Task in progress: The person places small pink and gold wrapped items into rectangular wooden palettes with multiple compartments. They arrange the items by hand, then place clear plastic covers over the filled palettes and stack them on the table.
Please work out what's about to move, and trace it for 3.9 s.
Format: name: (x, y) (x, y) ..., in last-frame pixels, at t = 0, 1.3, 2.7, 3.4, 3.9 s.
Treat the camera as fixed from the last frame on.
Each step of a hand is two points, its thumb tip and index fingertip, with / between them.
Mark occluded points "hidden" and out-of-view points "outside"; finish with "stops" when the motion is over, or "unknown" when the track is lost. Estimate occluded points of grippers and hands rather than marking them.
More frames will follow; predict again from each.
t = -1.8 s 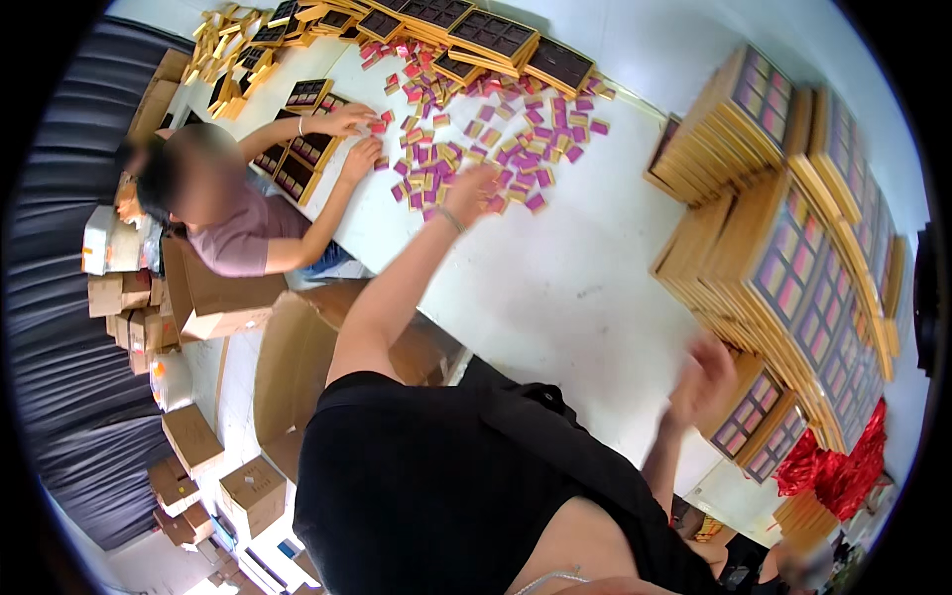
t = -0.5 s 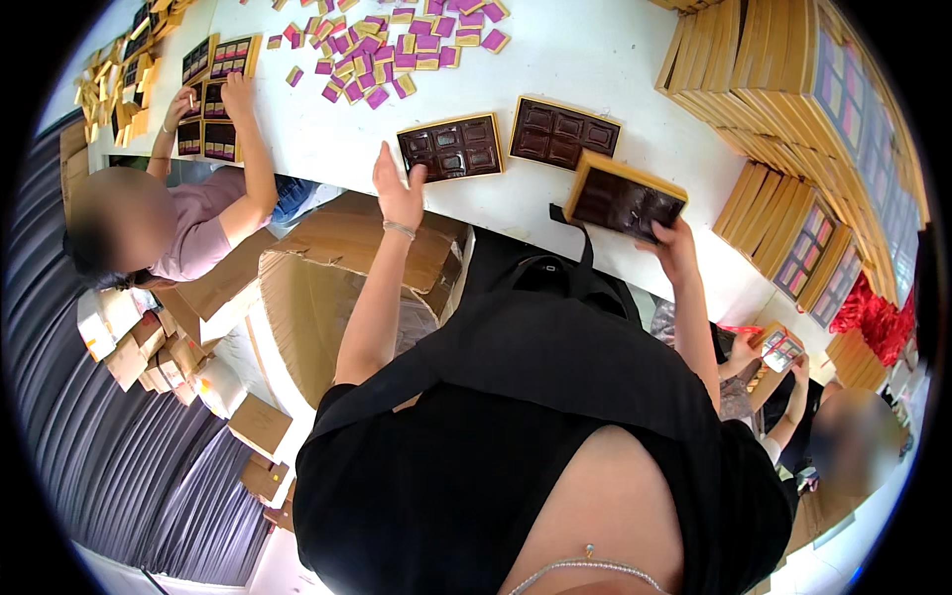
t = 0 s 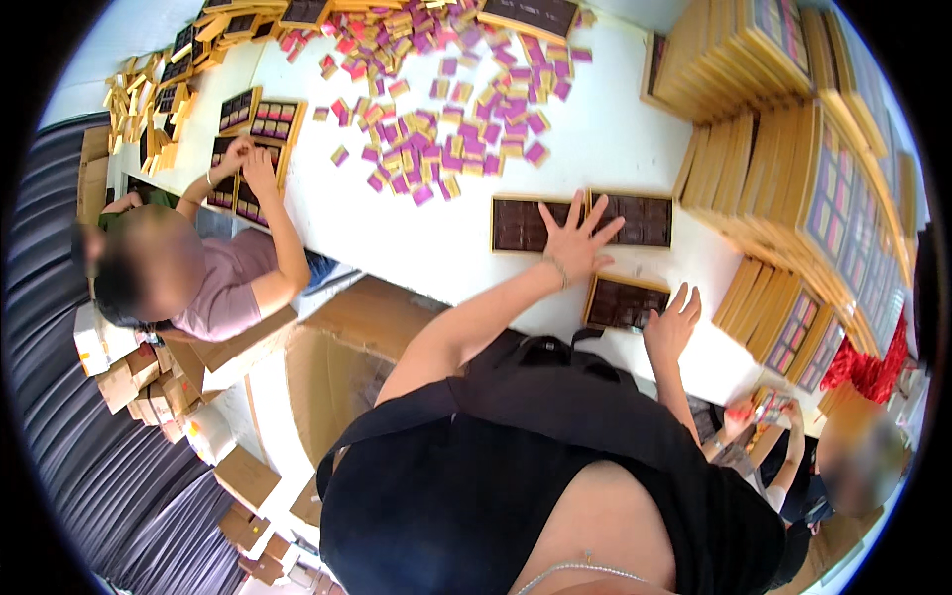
gold-edged compartment tray: (535, 225) (538, 198) stops
gold-edged compartment tray: (626, 303) (544, 303) (590, 268) stops
gold-edged compartment tray: hidden hidden (493, 266) (566, 318) (570, 320)
gold-edged compartment tray: hidden outside (383, 296) (395, 231) (393, 235)
left hand: (607, 253)/(618, 214) outside (377, 299)/(351, 299) (409, 237)/(366, 239) (530, 129)/(518, 116)
right hand: (655, 310)/(685, 286) (563, 331)/(549, 294) (535, 297)/(522, 252) (589, 348)/(584, 308) (560, 122)/(556, 106)

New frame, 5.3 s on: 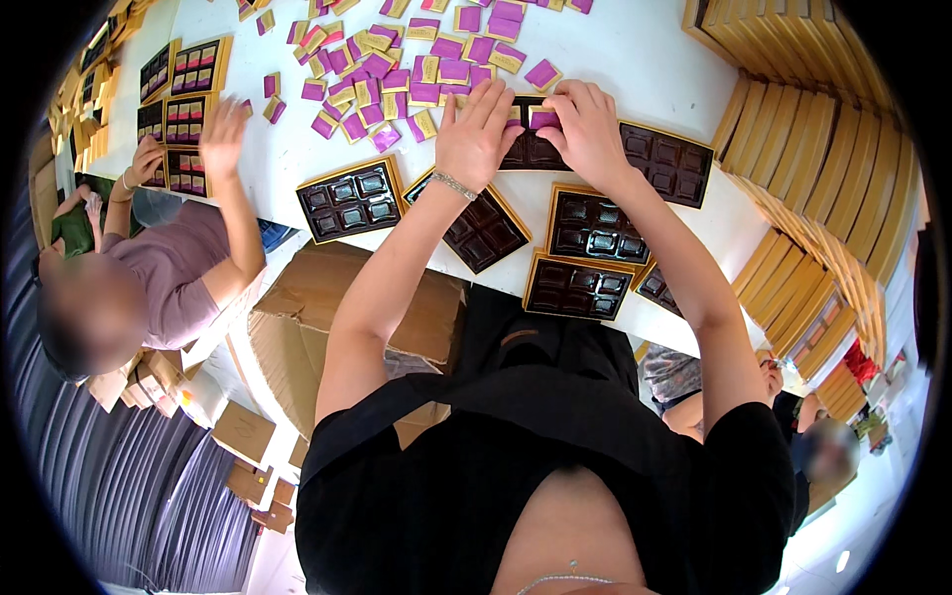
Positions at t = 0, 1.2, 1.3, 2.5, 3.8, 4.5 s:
pink and gold wrapped item: hidden (519, 53) (522, 58) (536, 100) (543, 115) (543, 115)
pink and gold wrapped item: (544, 118) (579, 113) (581, 116) (561, 112) hidden (582, 113)
pink and gold wrapped item: hidden hidden hidden hidden (469, 98) (634, 140)
left hand: (518, 128)/(511, 91) (518, 40)/(509, 26) (522, 54)/(516, 42) (528, 90)/(519, 90) (457, 93)/(464, 77) (632, 160)/(648, 133)
right hand: (546, 128)/(546, 102) (595, 109)/(590, 90) (585, 128)/(579, 111) (562, 114)/(557, 95) (510, 57)/(493, 29) (664, 165)/(677, 144)

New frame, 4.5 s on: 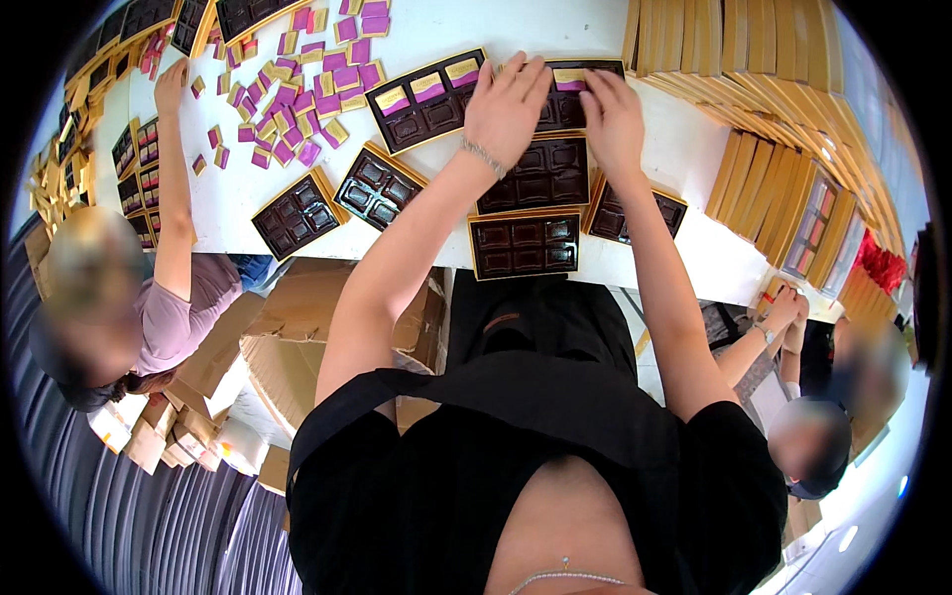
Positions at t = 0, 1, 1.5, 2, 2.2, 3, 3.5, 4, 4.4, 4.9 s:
pink and gold wrapped item: hidden hidden (612, 59) (605, 75) stops
pink and gold wrapped item: hidden outside (518, 46) (496, 133) (489, 165) stops
pink and gold wrapped item: hidden hidden hidden hidden hidden hidden (465, 47) (526, 153) (527, 162) (527, 162)
pink and gold wrapped item: hidden hidden hidden hidden hidden hidden hidden hidden outside (467, 3)
left hand: (540, 102)/(545, 69) outside (509, 45)/(503, 31) (486, 136)/(489, 113) (497, 189)/(501, 167) outside (465, 53)/(458, 36) (538, 204)/(536, 152) (474, 116)/(456, 67) (375, 21)/(360, 12)
right hand: (579, 97)/(586, 72) outside (616, 64)/(617, 46) (581, 112)/(597, 77) (579, 108)/(595, 71) (424, 2)/outside (536, 76)/(537, 50) (553, 198)/(554, 152) (545, 87)/(536, 61) outside

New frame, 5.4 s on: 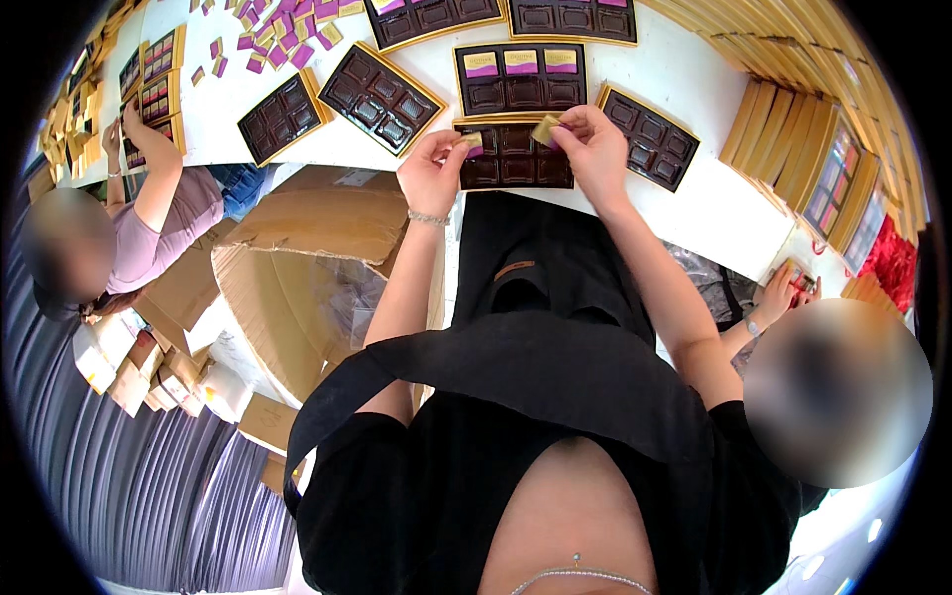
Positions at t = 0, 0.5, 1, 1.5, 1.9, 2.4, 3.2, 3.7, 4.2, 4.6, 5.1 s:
pink and gold wrapped item: (547, 132) (514, 138) stops
pink and gold wrapped item: hidden hidden hidden outside (529, 109) (534, 127) (551, 132) (553, 141) stops
pink and gold wrapped item: hidden hidden outside outside (658, 125) (622, 106) (620, 106) (620, 110) stops
pink and gold wrapped item: hidden hidden hidden hidden hidden hidden hidden hidden outside (658, 134) (649, 128)
pink and gold wrapped item: hidden hidden hidden hidden hidden hidden hidden hidden outside (683, 145) (671, 140)
left hand: (465, 144)/(457, 136) (506, 187)/(488, 137) (400, 9)/outside outside (518, 105)/(512, 84) (524, 115)/(518, 114) (572, 190)/(561, 132) outside outside (638, 123)/(656, 113) (619, 176)/(646, 132)
right hand: (552, 130)/(557, 125) (506, 195)/(510, 143) outside outside (656, 121)/(654, 100) (626, 100)/(631, 99) (599, 146)/(622, 110) outside outside (685, 144)/(682, 130) (637, 163)/(662, 134)

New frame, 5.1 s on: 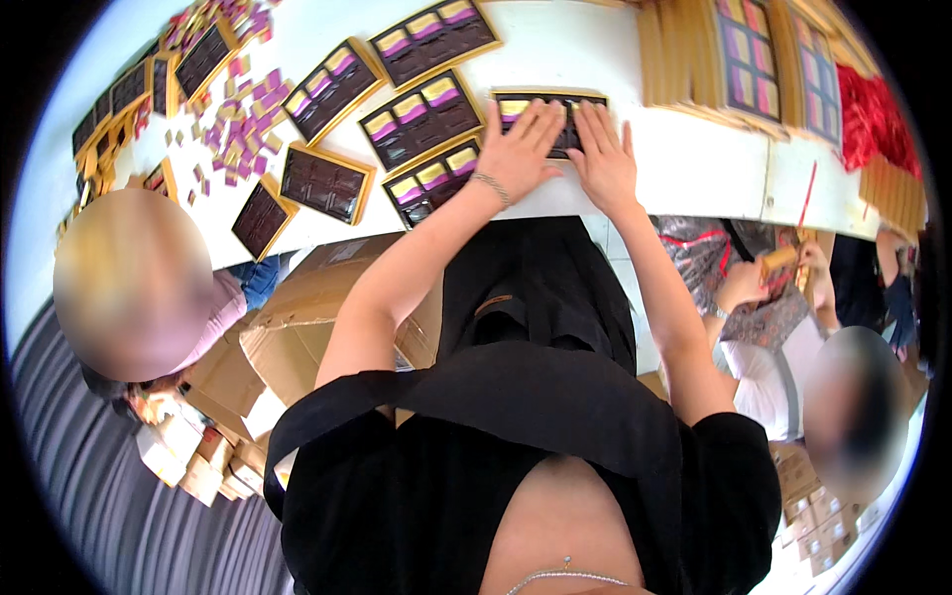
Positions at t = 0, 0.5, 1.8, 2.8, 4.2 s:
pink and gold wrapped item: (588, 113) hidden (560, 115) stops
pink and gold wrapped item: hidden hidden (326, 174) (303, 177) (303, 192)
pink and gold wrapped item: hidden hidden (315, 58) (324, 166) (323, 181)
left hand: (558, 171)/(562, 117) (396, 63)/(366, 39) (348, 171)/(319, 168) (305, 179)/(304, 170) (298, 153)/(287, 139)
right hand: (571, 150)/(580, 111) (541, 79)/(524, 40) (318, 48)/(314, 50) (343, 172)/(327, 158) (296, 138)/(279, 135)

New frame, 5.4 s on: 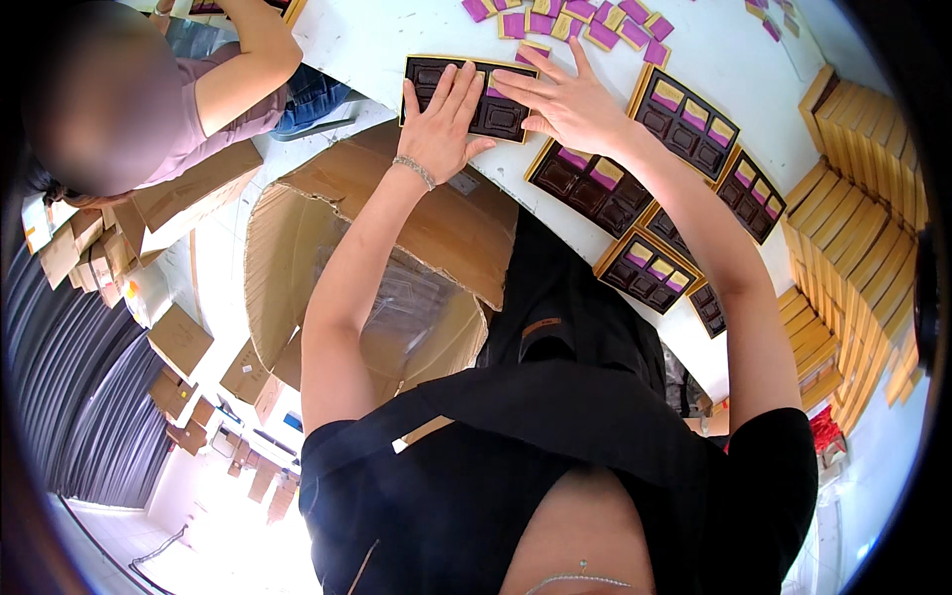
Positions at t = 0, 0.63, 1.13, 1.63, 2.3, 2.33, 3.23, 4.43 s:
gold-edged compartment tray: (469, 98) (469, 98) (469, 98) (469, 98) (483, 102) (483, 102) (480, 93) (496, 107)
pink and gold wrapped item: hidden hidden outside (440, 61) (436, 70) (434, 71) (421, 62) hidden
pink and gold wrapped item: hidden (523, 40) (541, 25) (538, 83) (632, 196) (632, 196) (625, 192) (627, 200)
left hand: (492, 140)/(477, 77) (505, 23)/(515, 4) (481, 1)/outside (431, 58)/(430, 46) (437, 77)/(439, 59) (435, 75)/(439, 55) (430, 60)/(414, 38) outside
right hand: (521, 125)/(497, 87) (540, 48)/(522, 32) (546, 21)/outside (549, 76)/(544, 65) (638, 200)/(644, 195) (638, 200)/(644, 194) (573, 230)/(607, 190) outside

